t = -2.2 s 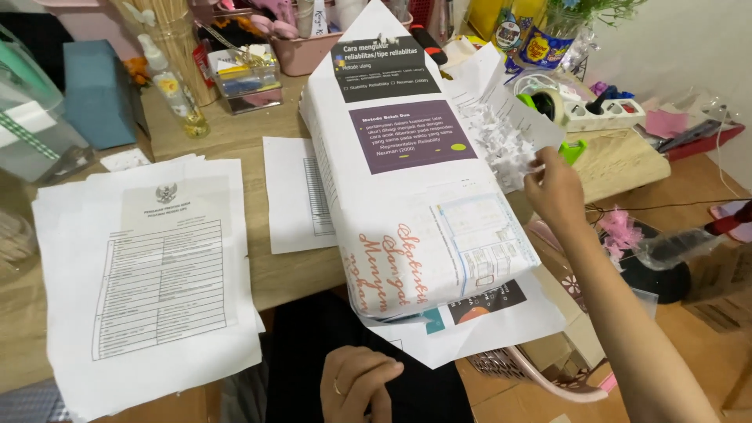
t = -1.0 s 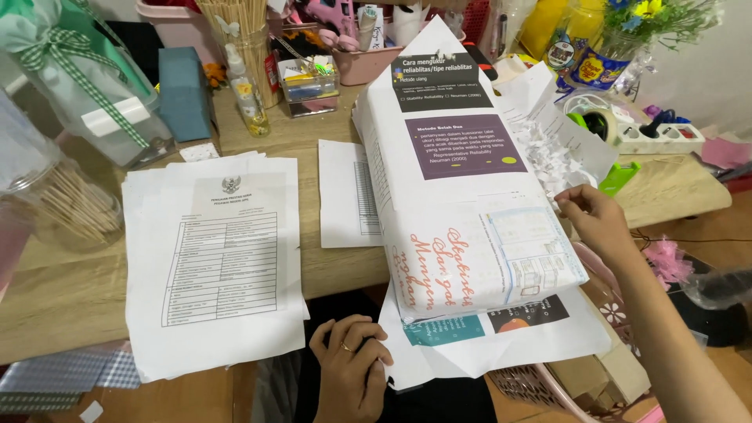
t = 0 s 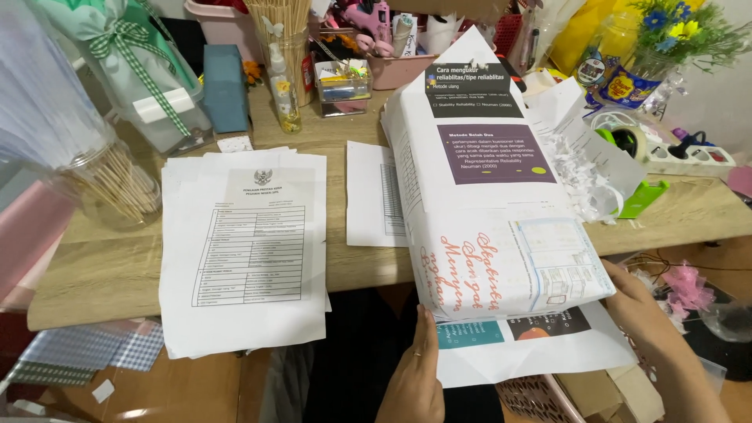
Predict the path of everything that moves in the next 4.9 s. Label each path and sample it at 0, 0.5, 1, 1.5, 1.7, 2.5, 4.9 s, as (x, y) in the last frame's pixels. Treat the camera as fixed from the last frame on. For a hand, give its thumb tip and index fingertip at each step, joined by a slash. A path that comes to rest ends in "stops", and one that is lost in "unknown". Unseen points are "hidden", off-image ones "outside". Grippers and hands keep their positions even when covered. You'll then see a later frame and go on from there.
box wrapped in printed paper: (488, 188) (494, 186) (532, 148) (445, 169) (456, 168) (450, 168) (550, 46)
sheet with teal and black panels: (517, 338) (516, 350) hidden hidden hidden (526, 400) hidden
left hand: (425, 375)/(427, 311) (496, 388)/(456, 294) (540, 379)/(550, 311) (530, 370)/(501, 319) (527, 346)/(518, 309) (487, 235)/(477, 189) (637, 269)/(566, 162)
right hand: (590, 271)/(580, 260) (613, 256)/(587, 259) (602, 280)/(563, 257) (524, 273)/(517, 250) (556, 255)/(551, 233) (513, 210)/(493, 191) (679, 213)/(668, 158)

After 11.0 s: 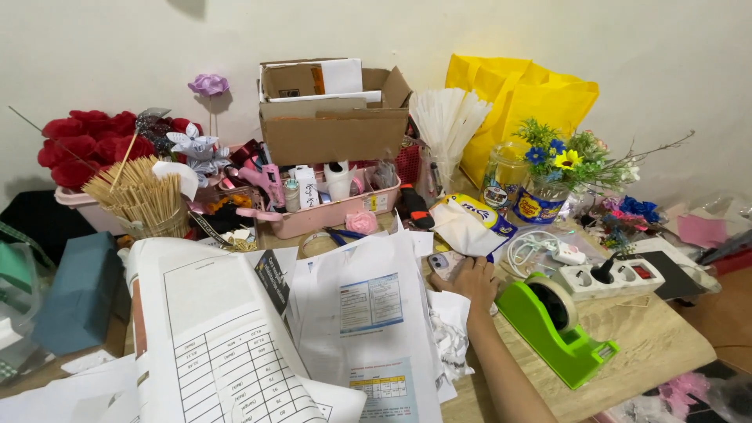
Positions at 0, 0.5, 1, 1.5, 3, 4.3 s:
right hand: (431, 274)/(466, 268) (456, 275)/(467, 251) (435, 274)/(434, 276) (472, 308)/(462, 293) outside outside

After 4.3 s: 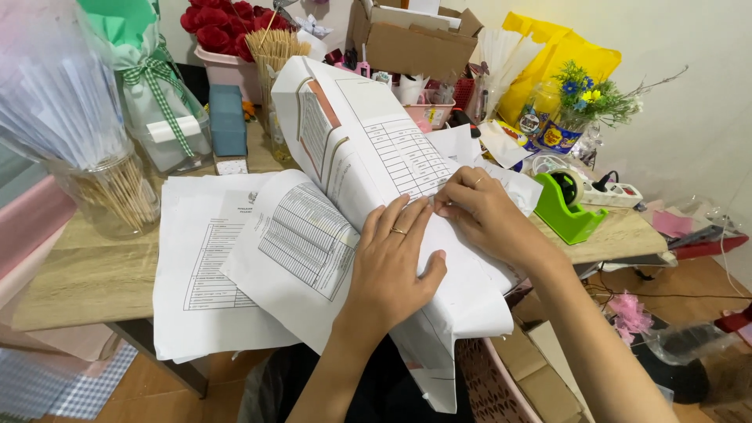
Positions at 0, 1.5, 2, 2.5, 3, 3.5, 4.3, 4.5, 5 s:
box wrapped in printed paper: (388, 182) (408, 192) (405, 181) (396, 196) (396, 196) (400, 198) (465, 195) (456, 193) (432, 201)
sheet with teal and black panels: (452, 305) (438, 287) (404, 276) (350, 301) (360, 312) (343, 320) (330, 318) (324, 308) (309, 317)
left hand: (440, 254)/(430, 211) (421, 240)/(423, 200) (390, 235)/(388, 195) (319, 258)/(317, 216) (330, 262)/(318, 233) (294, 276)/(296, 258) (242, 288)/(239, 270) (237, 271)/(232, 253) (207, 289)/(219, 278)
right hand: (441, 209)/(437, 208) (520, 205)/(519, 208) (498, 216)/(508, 217) (510, 220)/(513, 212) (500, 199)/(493, 178) (452, 269)/(469, 202) (588, 235)/(575, 234) (576, 236)/(549, 223) (539, 236)/(530, 230)

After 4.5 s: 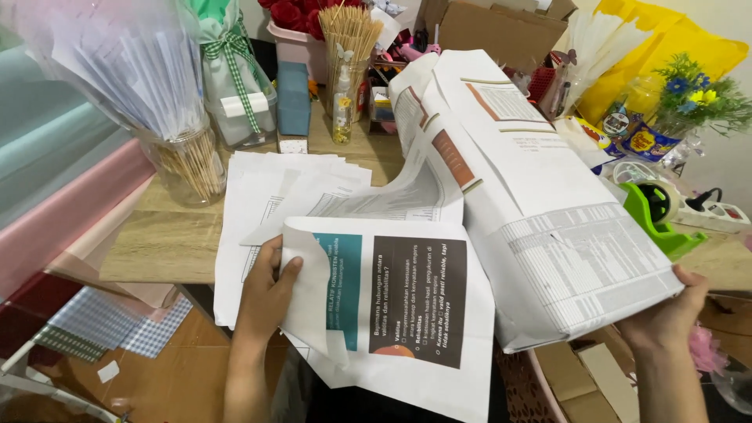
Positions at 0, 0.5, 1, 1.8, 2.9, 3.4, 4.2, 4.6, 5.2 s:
box wrapped in printed paper: (529, 200) (498, 204) (497, 207) (497, 202) stops
sheet with teal and black panels: (376, 305) (360, 312) (349, 296) (331, 268) (347, 302) (346, 300) (361, 325) (364, 335) (377, 339)
left hand: (297, 257)/(292, 237) (267, 271)/(277, 260) unknown
right hand: (676, 268)/(640, 247) (624, 260)/(613, 251) (501, 330)/(507, 324) (471, 304)/(472, 300) (447, 280)/(446, 287) (464, 287)/(449, 290) (448, 302)/(450, 302) (451, 326)/(449, 325) (453, 308)/(457, 321)

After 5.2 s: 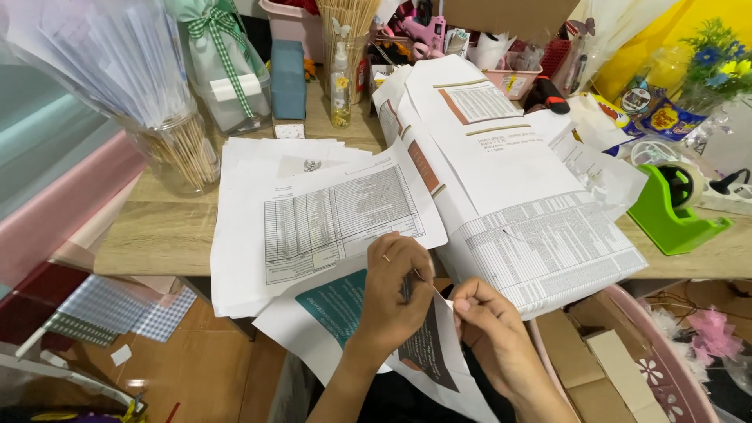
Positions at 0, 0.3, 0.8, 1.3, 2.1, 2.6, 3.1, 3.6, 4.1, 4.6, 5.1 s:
sheet with teal and black panels: (376, 335) (383, 337) (407, 337) (389, 293) (394, 285) (394, 310) (365, 314) (394, 311) (414, 320) (409, 326) (401, 319)
torn white paper strip: (450, 303) (452, 301) (505, 318) (483, 291) (463, 286) (685, 171) hidden hidden hidden hidden hidden
left hand: (418, 279)/(424, 286) (413, 276)/(422, 281) (423, 265)/(419, 251) (450, 328)/(440, 264) (439, 307)/(456, 300) (387, 294)/(400, 277) (386, 363)/(404, 335) (431, 378)/(443, 332) (391, 341)/(390, 330) (354, 291)/(354, 292) (343, 283)/(347, 285)
right hand: (457, 302)/(461, 315) (476, 314)/(473, 322) (528, 330)/(521, 335) (497, 281)/(490, 287) (479, 257)/(474, 267) (716, 145)/(716, 153) (593, 202)/(590, 199) (597, 217)/(597, 213) (620, 169)/(620, 172) (370, 294)/(362, 273) (360, 274)/(356, 284)

